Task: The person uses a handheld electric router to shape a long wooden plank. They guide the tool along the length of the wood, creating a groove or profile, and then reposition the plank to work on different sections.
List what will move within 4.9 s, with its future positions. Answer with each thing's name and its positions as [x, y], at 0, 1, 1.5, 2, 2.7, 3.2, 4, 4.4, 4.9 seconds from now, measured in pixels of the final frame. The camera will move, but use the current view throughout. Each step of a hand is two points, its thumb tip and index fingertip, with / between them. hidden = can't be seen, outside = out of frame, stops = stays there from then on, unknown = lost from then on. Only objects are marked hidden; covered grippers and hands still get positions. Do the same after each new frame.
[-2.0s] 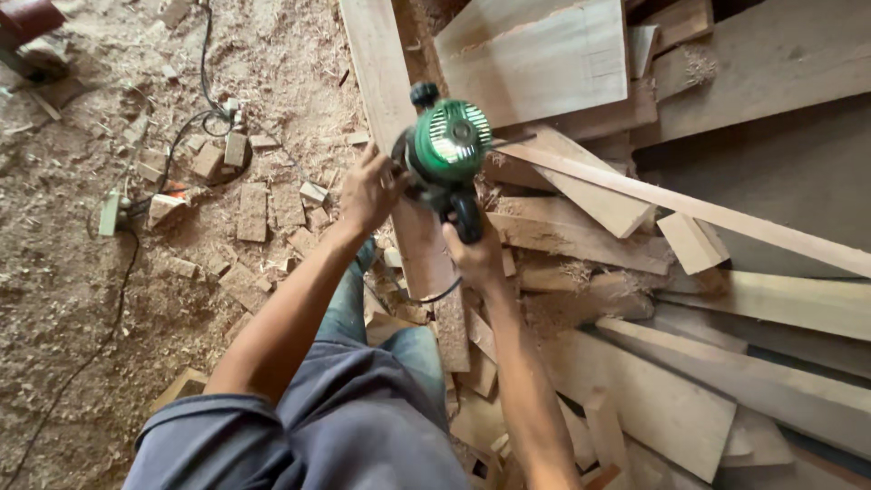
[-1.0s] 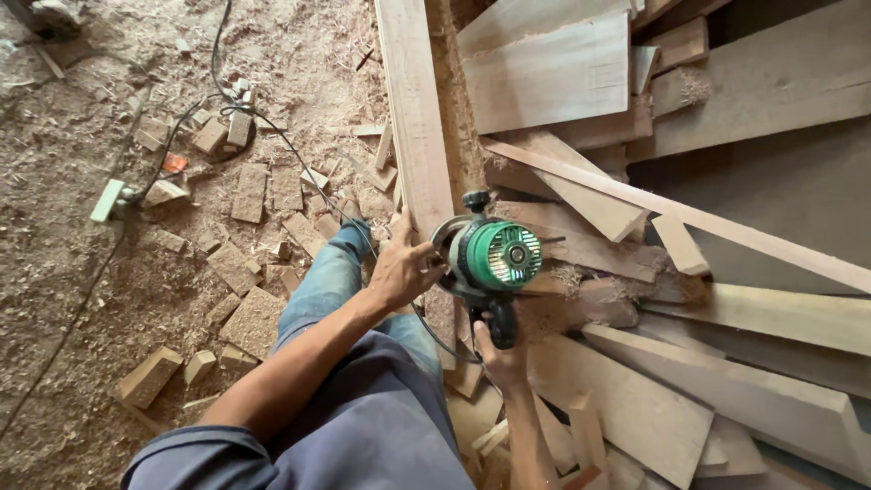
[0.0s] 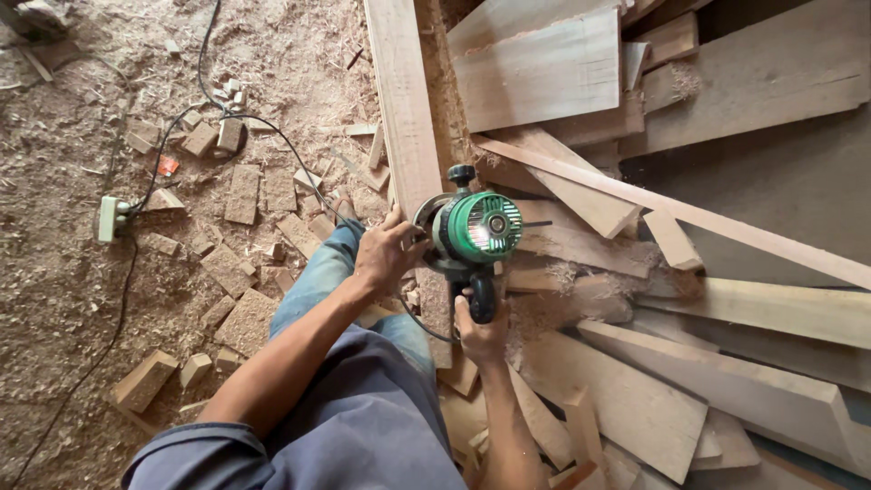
green electric router: [471, 235] [461, 176] [442, 60] [456, 7] [514, 330] [480, 352] [485, 367] stops
long grooved wooden plank: [404, 106] [384, 17] [384, 17] [384, 17] [386, 6] [312, 26] [361, 86] [359, 137] [361, 141]
black power cord: [310, 177] [324, 185] [294, 180] [336, 138] [271, 141] stops
left hand: [428, 246]/[420, 234] [408, 304]/[429, 281] [361, 279]/[368, 267] [368, 205]/[372, 215] [450, 241]/[386, 206] [330, 252]/[268, 214] [383, 263]/[379, 245] [362, 247]/[381, 253] [361, 249]/[380, 252]
right hand: [458, 300]/[464, 293] [445, 243]/[451, 236] [424, 139]/[432, 120] [456, 77]/[466, 61] [517, 375]/[522, 347] [479, 391]/[484, 365] [480, 393]/[483, 388] [471, 397]/[475, 391] [471, 397]/[475, 387]

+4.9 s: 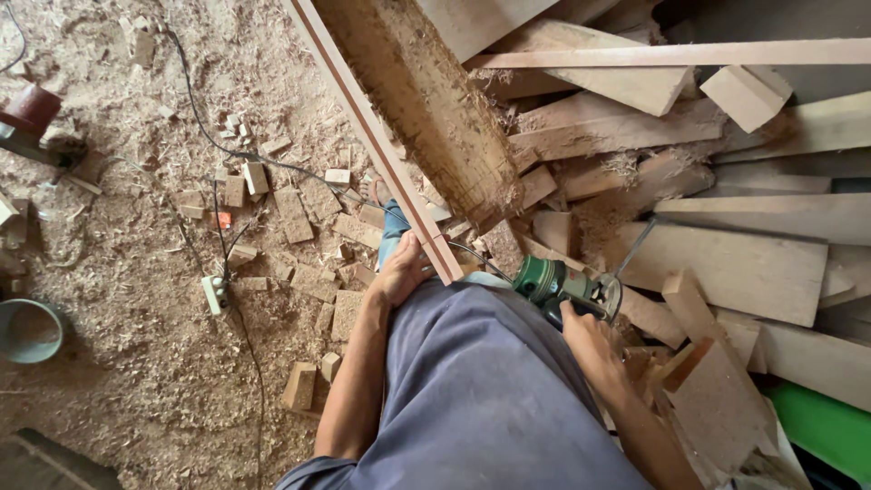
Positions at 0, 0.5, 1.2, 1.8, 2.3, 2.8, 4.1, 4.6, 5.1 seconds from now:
green electric router: [563, 290] [562, 289] [565, 293] [567, 300] [562, 295] [563, 283] [586, 288] [650, 151] [666, 118]
long grooved wooden plank: [365, 125] [363, 125] [362, 129] [353, 118] [337, 69] [239, 68] [346, 20] outside outside
black power cord: [302, 170] [302, 170] [302, 170] [302, 170] [302, 170] [302, 170] [302, 170] [277, 154] [322, 68]
left hand: [412, 235]/[429, 227] [414, 235]/[430, 227] [411, 239]/[433, 233] [408, 238]/[434, 242] [436, 219]/[406, 206] [370, 292]/[331, 260] [471, 206]/[457, 214] [523, 319]/[540, 268] [435, 168]/[427, 164]
right hand: [567, 323]/[567, 311] [566, 318]/[565, 306] [553, 331]/[567, 317] [568, 335]/[569, 323] [569, 322]/[566, 311] [573, 311]/[572, 301] [597, 326]/[598, 310] [628, 232]/[660, 222] [613, 200]/[638, 202]

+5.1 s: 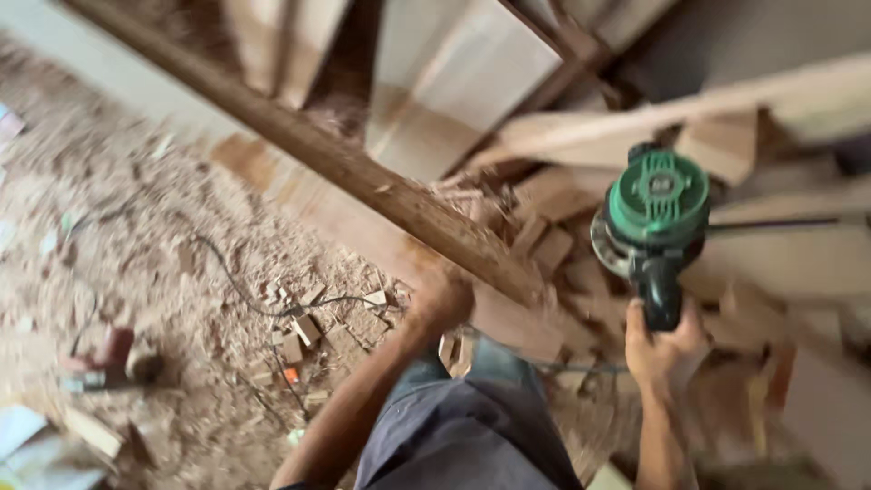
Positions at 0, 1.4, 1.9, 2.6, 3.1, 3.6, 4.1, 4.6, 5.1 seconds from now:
green electric router: [653, 218] [515, 398] [526, 402] [479, 363] [482, 360] [516, 376] [546, 391] [538, 386] [475, 341]
long grooved wooden plank: [279, 184] [411, 258] [391, 263] [389, 265] [400, 264] [402, 267] [409, 267] [391, 257] [372, 237]
left hand: [466, 297]/[456, 293] [419, 243]/[432, 224] [406, 246]/[424, 231] [407, 246]/[424, 234] [396, 251]/[418, 236] [390, 250]/[414, 239] [376, 236]/[392, 229] [342, 211]/[359, 206] [352, 207]/[378, 206]
right hand: [638, 301]/[661, 295] [452, 380]/[460, 401] [468, 357]/[479, 373] [421, 312]/[432, 327] [425, 314]/[433, 327] [459, 328]/[466, 341] [490, 349]/[505, 369] [480, 348]/[499, 365] [413, 294]/[433, 318]

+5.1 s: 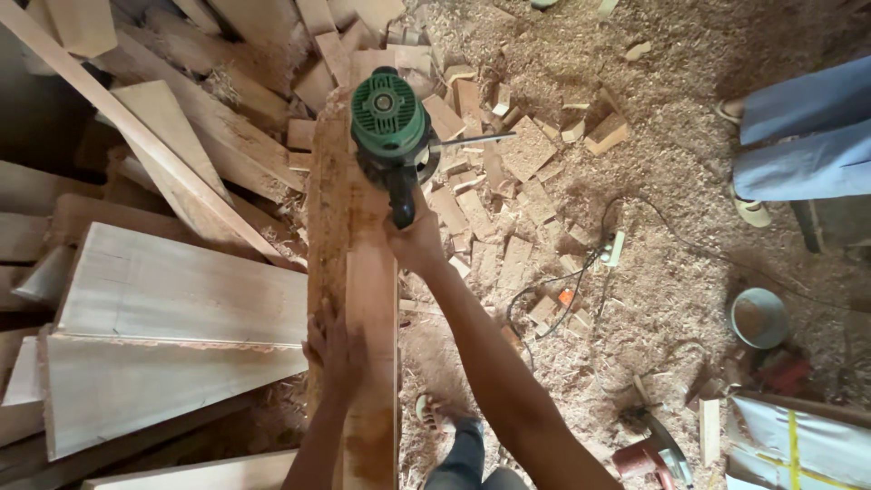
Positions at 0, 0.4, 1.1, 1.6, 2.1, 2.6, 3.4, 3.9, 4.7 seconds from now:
green electric router: [391, 127] [398, 205] [400, 291] [399, 242] [398, 178] [393, 128] [389, 166] [400, 307] [411, 455]
long grooved wooden plank: [372, 293] [375, 327] [380, 372] [381, 369] [384, 352] [383, 333] [380, 348] [377, 424] [372, 481]
left hand: [358, 331]/[342, 309] [355, 321]/[346, 301] [361, 316]/[350, 296] [366, 320]/[349, 299] [368, 318]/[352, 299] [367, 317]/[354, 297] [363, 317]/[350, 298] [355, 394]/[343, 368] outside/[341, 466]
right hand: [388, 213]/[398, 182] [388, 291]/[399, 273] [397, 371]/[400, 355] [397, 316]/[401, 303] [396, 255]/[400, 239] [396, 201]/[403, 179] [389, 243]/[399, 219] [399, 392]/[405, 371] outside

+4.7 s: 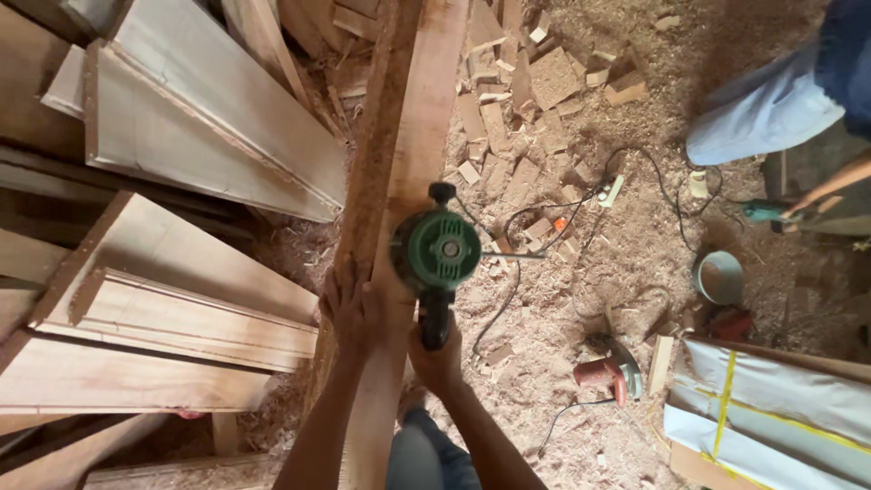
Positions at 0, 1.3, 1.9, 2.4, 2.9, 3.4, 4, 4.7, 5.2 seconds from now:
green electric router: [437, 253] [450, 171] [459, 98] [460, 50] [425, 216] [410, 325] [383, 456] [381, 459] [384, 433]
long grooved wooden plank: [391, 279] [396, 303] [398, 278] [401, 241] [386, 292] [375, 378] [372, 359] [371, 371] [378, 344]
left hand: [369, 287]/[363, 261] [379, 291]/[364, 267] [376, 297]/[364, 274] [374, 300]/[362, 282] [371, 296]/[358, 281] [367, 336]/[362, 318] [348, 471]/[342, 450] outside/[342, 477] outside/[342, 478]
right hand: [412, 328]/[421, 316] [426, 245]/[436, 221] [439, 162]/[449, 133] [452, 76]/[460, 58] [403, 296]/[415, 289] [392, 410]/[402, 401] outside outside outside

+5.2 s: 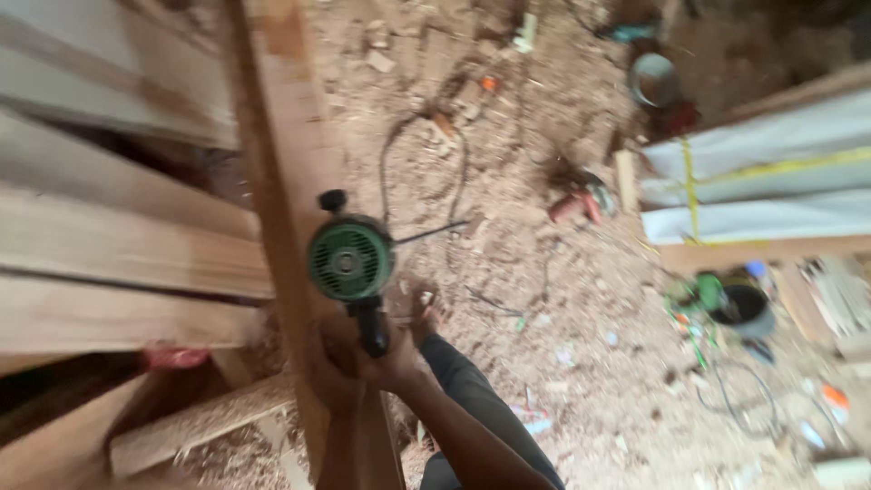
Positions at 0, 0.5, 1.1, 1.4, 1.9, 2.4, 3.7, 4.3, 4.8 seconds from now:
green electric router: [351, 263] [337, 222] [323, 154] [317, 124] [304, 43] [323, 86] [381, 333] [393, 425] [381, 360]
long grooved wooden plank: [310, 184] [306, 160] [316, 243] [319, 262] [325, 243] [330, 258] [339, 306] [341, 299] [332, 261]
left hand: [344, 334]/[330, 318] [332, 334]/[320, 321] [339, 333]/[329, 319] [341, 332]/[329, 319] [341, 336]/[329, 323] [347, 329]/[336, 307] [337, 357]/[337, 350] [341, 435]/[350, 426] [341, 380]/[348, 362]
right hand: [348, 346]/[351, 322] [327, 316]/[349, 290] [332, 241]/[341, 223] [321, 217]/[332, 190] [305, 113]/[328, 71] [314, 103]/[317, 83] [398, 408]/[403, 390] outside/[411, 484] [388, 439]/[394, 425]

